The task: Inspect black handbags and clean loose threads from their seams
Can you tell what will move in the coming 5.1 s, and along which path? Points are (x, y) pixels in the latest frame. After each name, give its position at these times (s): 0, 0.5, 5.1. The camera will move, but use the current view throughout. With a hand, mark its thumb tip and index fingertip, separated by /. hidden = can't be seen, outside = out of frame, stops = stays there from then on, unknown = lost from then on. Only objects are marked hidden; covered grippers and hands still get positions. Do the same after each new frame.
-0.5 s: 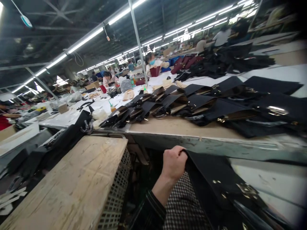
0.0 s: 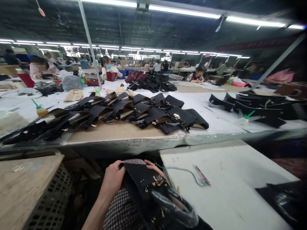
black handbag with gold hardware: (153, 195) (149, 189) hidden
black handbag with gold hardware: (288, 203) (288, 203) (148, 199)
left hand: (126, 165)/(130, 164) (133, 162)/(136, 160) unknown

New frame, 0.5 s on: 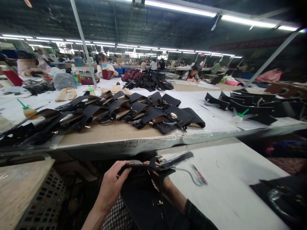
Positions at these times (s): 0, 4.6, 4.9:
black handbag with gold hardware: (285, 201) (144, 209) (143, 215)
right hand: (151, 166)/(147, 166) outside outside

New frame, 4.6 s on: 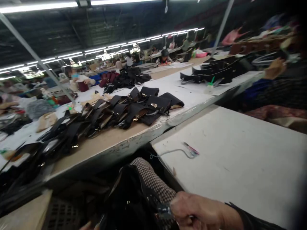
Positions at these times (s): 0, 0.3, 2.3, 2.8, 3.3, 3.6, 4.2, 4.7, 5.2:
black handbag with gold hardware: (132, 201) (133, 207) (122, 205) (116, 208) (118, 212) (118, 214) (119, 208) (119, 217) (119, 214)
right hand: (174, 216)/(187, 219) (175, 219)/(190, 227) (115, 187)/(114, 183) (112, 181)/(115, 179) (113, 181)/(116, 180) (113, 181)/(116, 180) (113, 180)/(115, 180) (112, 185)/(115, 184) (113, 183)/(116, 182)

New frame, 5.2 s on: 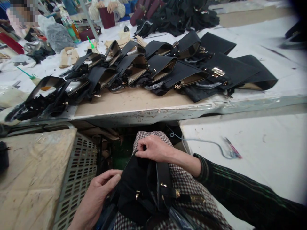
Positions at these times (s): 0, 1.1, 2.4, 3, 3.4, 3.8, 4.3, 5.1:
black handbag with gold hardware: (144, 190) (152, 184) (150, 182) (156, 193) (177, 218) (187, 218) (184, 209) (174, 210)
left hand: (121, 176)/(126, 172) (141, 158)/(142, 154) (148, 151)/(149, 153) (151, 156)/(146, 163) (135, 182)/(134, 185) (154, 189)/(154, 176) (166, 182)/(158, 180) (156, 189)/(147, 194)
right hand: (138, 154)/(142, 154) (149, 151)/(152, 153) (149, 147)/(153, 149) (172, 225)/(171, 168) (221, 213)/(198, 175) outside/(194, 187) (213, 216)/(189, 182) (200, 204)/(187, 188)

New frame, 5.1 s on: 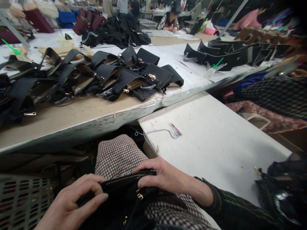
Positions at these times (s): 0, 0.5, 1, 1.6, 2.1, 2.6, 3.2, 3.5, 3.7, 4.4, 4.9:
black handbag with gold hardware: (122, 204) (120, 196) (120, 196) (121, 202) (120, 202) (128, 191) (133, 180) (132, 183) (133, 183) (138, 175) (137, 179)
left hand: (106, 194)/(99, 205) (109, 173)/(97, 187) (108, 171)/(100, 179) (108, 176)/(102, 184) (110, 176)/(102, 184) (108, 169)/(97, 172) (112, 163)/(109, 166) (111, 164)/(107, 166) (108, 164)/(109, 167) (112, 151)/(113, 149) (111, 156)/(113, 155)
right hand: (140, 186)/(133, 177) (135, 169)/(133, 173) (134, 169)/(134, 173) (117, 177)/(126, 177) (145, 173)/(142, 183) (118, 169)/(121, 170) (123, 160)/(112, 159) (114, 165)/(116, 167) (115, 162)/(121, 164) (122, 150)/(124, 150) (119, 152)/(120, 155)

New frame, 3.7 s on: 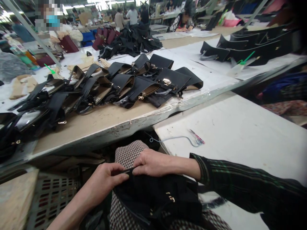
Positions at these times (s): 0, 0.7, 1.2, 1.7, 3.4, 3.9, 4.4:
black handbag with gold hardware: (156, 199) (160, 190) (159, 194) (159, 193) hidden hidden (134, 215)
left hand: (129, 176)/(129, 178) (132, 161)/(132, 159) (130, 166)/(132, 165) (130, 163)/(132, 167) unknown
right hand: (135, 174)/(141, 177) (141, 161)/(143, 160) (139, 163)/(139, 165) (139, 164)/(140, 167) unknown

